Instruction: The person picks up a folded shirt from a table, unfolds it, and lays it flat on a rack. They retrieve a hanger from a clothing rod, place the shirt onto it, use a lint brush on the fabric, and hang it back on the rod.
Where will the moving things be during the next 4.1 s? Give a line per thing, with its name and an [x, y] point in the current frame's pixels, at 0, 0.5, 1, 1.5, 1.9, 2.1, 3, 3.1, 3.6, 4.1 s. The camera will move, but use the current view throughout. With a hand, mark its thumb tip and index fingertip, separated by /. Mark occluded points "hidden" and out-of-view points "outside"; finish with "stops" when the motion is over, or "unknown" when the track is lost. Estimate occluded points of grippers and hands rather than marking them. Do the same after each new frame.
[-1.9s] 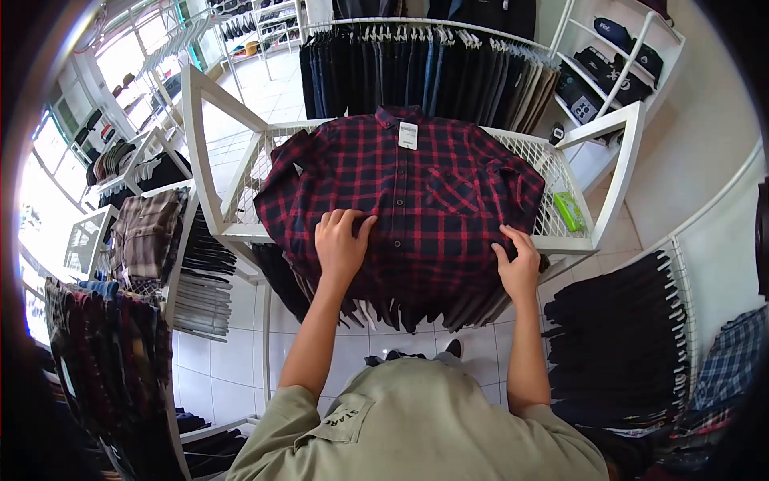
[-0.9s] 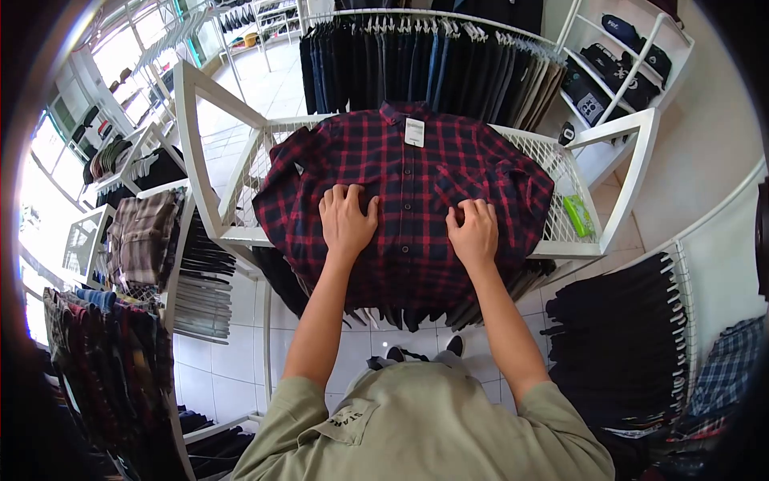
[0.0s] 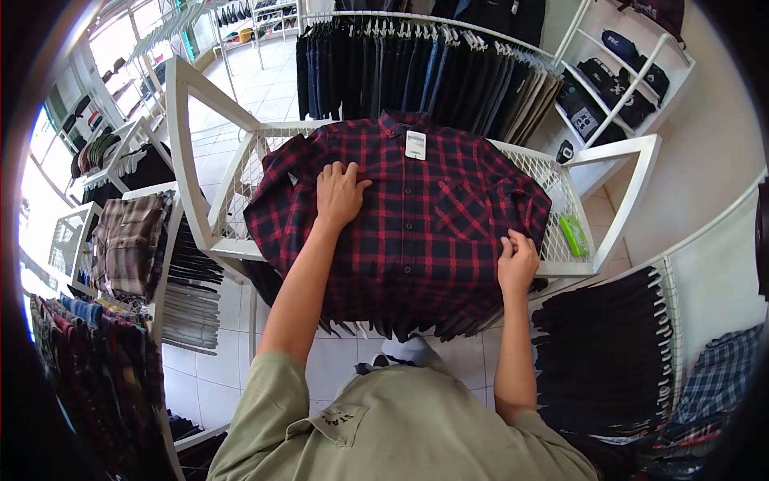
red and navy plaid shirt: [406, 219] [398, 200] [391, 201] [387, 171] [405, 182] [428, 236] [469, 326] [474, 330] [525, 384] [546, 414]
white hanger with red logo: hidden hidden hidden [400, 66] [444, 6] [515, 22] [479, 261] [481, 262] [546, 352] [575, 366]
green lint brush: [573, 236] [573, 236] [573, 236] [573, 236] [573, 236] [573, 236] [566, 222] [568, 221] [563, 362] [581, 396]
left hand: [368, 180]/[355, 171] [361, 177]/[347, 174] [361, 180]/[350, 168] [390, 197]/[388, 177] [345, 76]/[318, 27] [372, 83]/[338, 43] [420, 303]/[400, 291] [426, 308]/[402, 297] [528, 380]/[498, 382] [556, 394]/[525, 406]
right hand: [505, 238]/[511, 230] [486, 168]/[487, 160] [398, 118]/[397, 120] [402, 17]/[399, 17] outside unknown

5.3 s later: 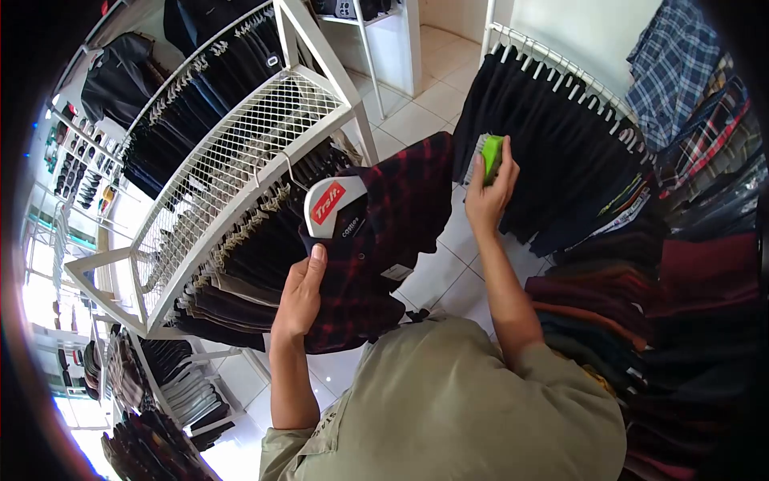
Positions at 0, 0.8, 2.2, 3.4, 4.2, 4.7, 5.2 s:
red and navy plaid shirt: [379, 240] [374, 247] [371, 256] [370, 239] [380, 212] [369, 204] [375, 229]
white hanger with red logo: [329, 202] [328, 206] [338, 200] [341, 190] [358, 142] [342, 133] [365, 130]
green lint brush: [487, 159] [466, 157] [420, 175] [450, 174] [356, 301] [380, 224] [397, 176]
left hand: [315, 240]/[339, 269] [315, 248]/[331, 280] [327, 243]/[345, 273] [331, 237]/[346, 226] [362, 142]/[370, 151] [337, 141]/[348, 149] [365, 138]/[374, 141]
right hand: [470, 157]/[501, 137] [459, 153]/[487, 135] [402, 191]/[434, 153] [431, 186]/[468, 149] [368, 310]/[349, 286] [377, 244]/[385, 205] [384, 201]/[406, 158]

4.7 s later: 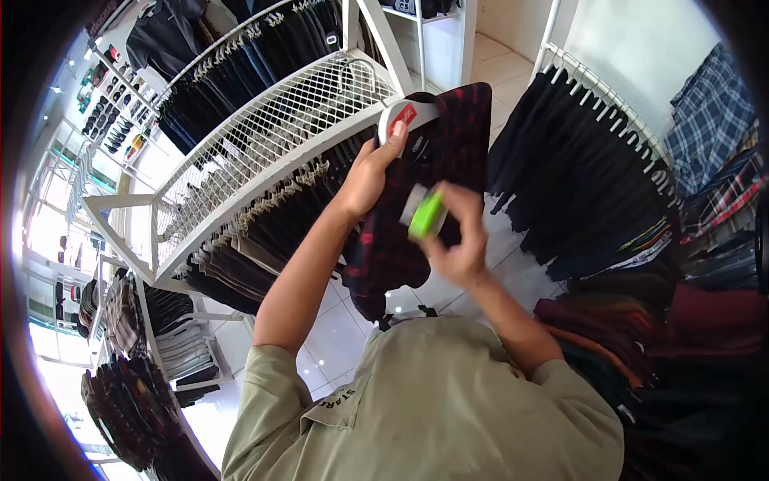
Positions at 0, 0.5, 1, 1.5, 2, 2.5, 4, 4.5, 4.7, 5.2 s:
red and navy plaid shirt: [415, 192] [417, 218] [428, 186] [415, 186] [414, 182] [422, 179] [451, 244] [478, 278] [476, 238] [474, 229]
white hanger with red logo: [401, 119] [425, 121] [413, 115] [400, 115] [392, 110] [393, 116] [504, 192] [490, 141] [488, 146] [463, 178]
green lint brush: [424, 213] [446, 171] [401, 225] [371, 308] [376, 298] [390, 258] [542, 233] [512, 205] [532, 151] [512, 155]
left hand: [398, 125]/[402, 137] [426, 127]/[429, 133] [409, 120]/[413, 135] [401, 117]/[405, 137] [391, 108]/[403, 121] [389, 118]/[399, 141] [493, 208]/[490, 167] [505, 151]/[496, 135] [500, 148]/[495, 139] [460, 183]/[473, 155]
right hand: [417, 232]/[434, 195] [430, 192]/[459, 155] [396, 243]/[412, 204] [389, 313]/[366, 293] [389, 307]/[377, 277] [393, 273]/[396, 236] [514, 275]/[506, 221] [481, 219]/[504, 174] [528, 163]/[547, 129] [502, 167]/[528, 125]

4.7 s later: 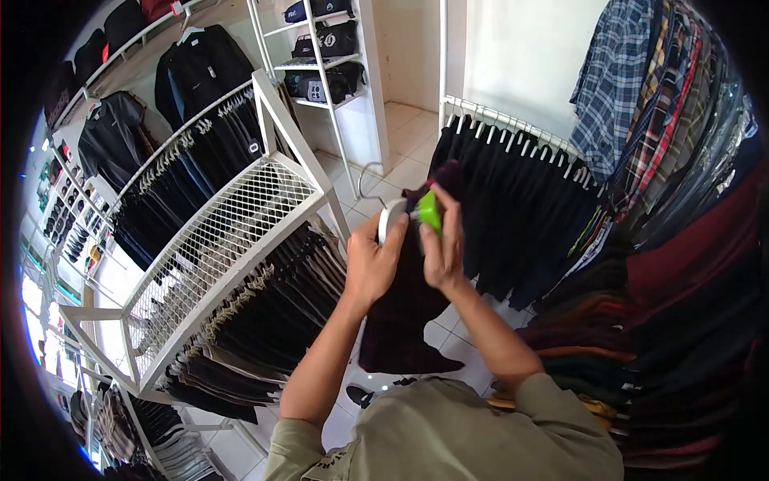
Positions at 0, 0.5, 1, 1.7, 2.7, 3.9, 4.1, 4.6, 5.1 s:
red and navy plaid shirt: [402, 301] [397, 294] [385, 301] [360, 273] [355, 267] [313, 279] [318, 241] [305, 252] [303, 276]
white hanger with red logo: [390, 221] [375, 255] [373, 275] [339, 225] [311, 228] [309, 208] [291, 188] [290, 214] [312, 258]
green lint brush: [428, 213] [409, 223] [424, 211] [343, 302] [319, 313] [313, 225] [268, 331] [358, 175] [305, 211]
left hand: [399, 220]/[396, 213] [375, 260]/[377, 234] [366, 289]/[376, 257] [346, 229]/[354, 227] [306, 224]/[325, 229] [304, 211]/[317, 220] [284, 187]/[302, 193] [292, 220]/[301, 208] [310, 276]/[316, 240]
right hand: [427, 224]/[437, 188] [405, 236]/[417, 193] [417, 217]/[430, 188] [351, 317]/[357, 275] [326, 331]/[330, 288] [314, 241]/[339, 205] [292, 342]/[275, 322] [369, 177]/[383, 152] [326, 227]/[317, 199]

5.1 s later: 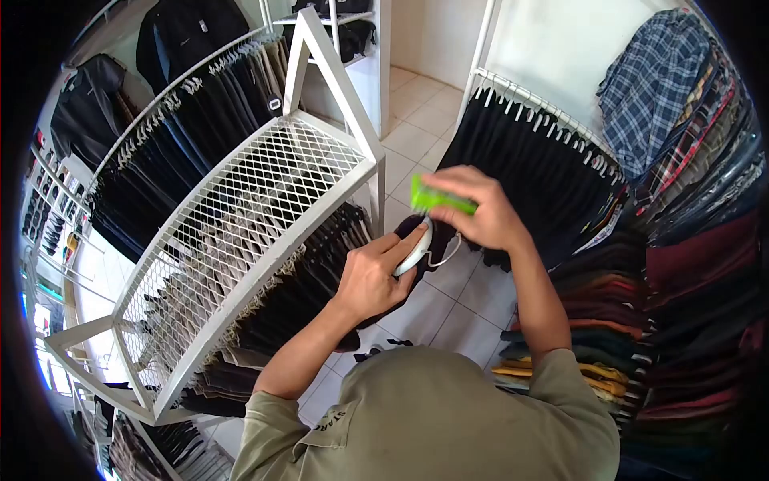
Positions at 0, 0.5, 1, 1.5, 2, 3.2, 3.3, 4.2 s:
red and navy plaid shirt: [402, 271] [402, 273] [378, 259] [330, 269] [297, 282] [590, 174] [608, 163] [648, 80]
white hanger with red logo: [415, 248] [388, 227] [379, 205] [318, 226] [314, 250] [592, 110] [611, 93] hidden
green lint brush: [442, 197] [436, 197] [433, 190] [431, 168] [321, 162] [334, 163] stops
left hand: [407, 269]/[424, 227] [397, 230]/[397, 213] [387, 208]/[391, 203] [324, 235]/[332, 228] [325, 253]/[325, 242] [600, 123]/[583, 104] [621, 105]/[603, 86] [690, 73]/[672, 27]
right hand: [435, 211]/[428, 177] [425, 213]/[443, 178] [421, 204]/[439, 166] [423, 171]/[432, 150] [316, 174]/[319, 149] [595, 222]/[613, 188] [624, 202]/[639, 169] unknown

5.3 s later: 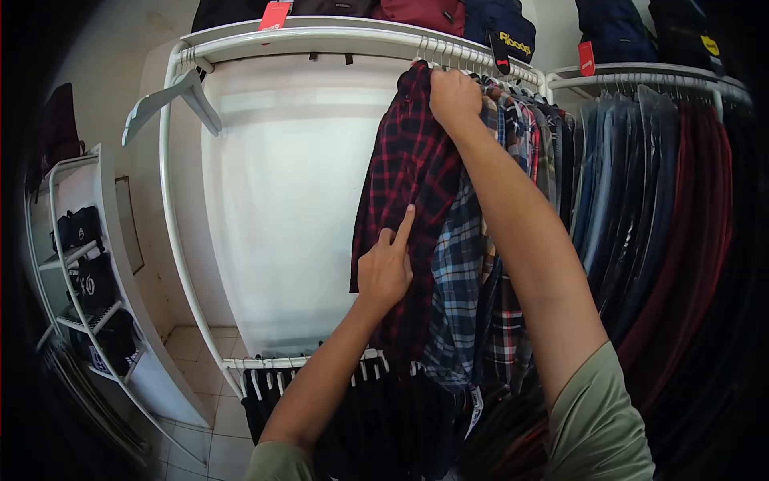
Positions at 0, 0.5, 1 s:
red and navy plaid shirt: [406, 198] [413, 196] [415, 236]
left hand: [403, 250]/[409, 206] [420, 321]/[412, 320] [430, 434]/[418, 442]
right hand: [438, 83]/[440, 81] [435, 201]/[455, 149] [431, 390]/[436, 363]

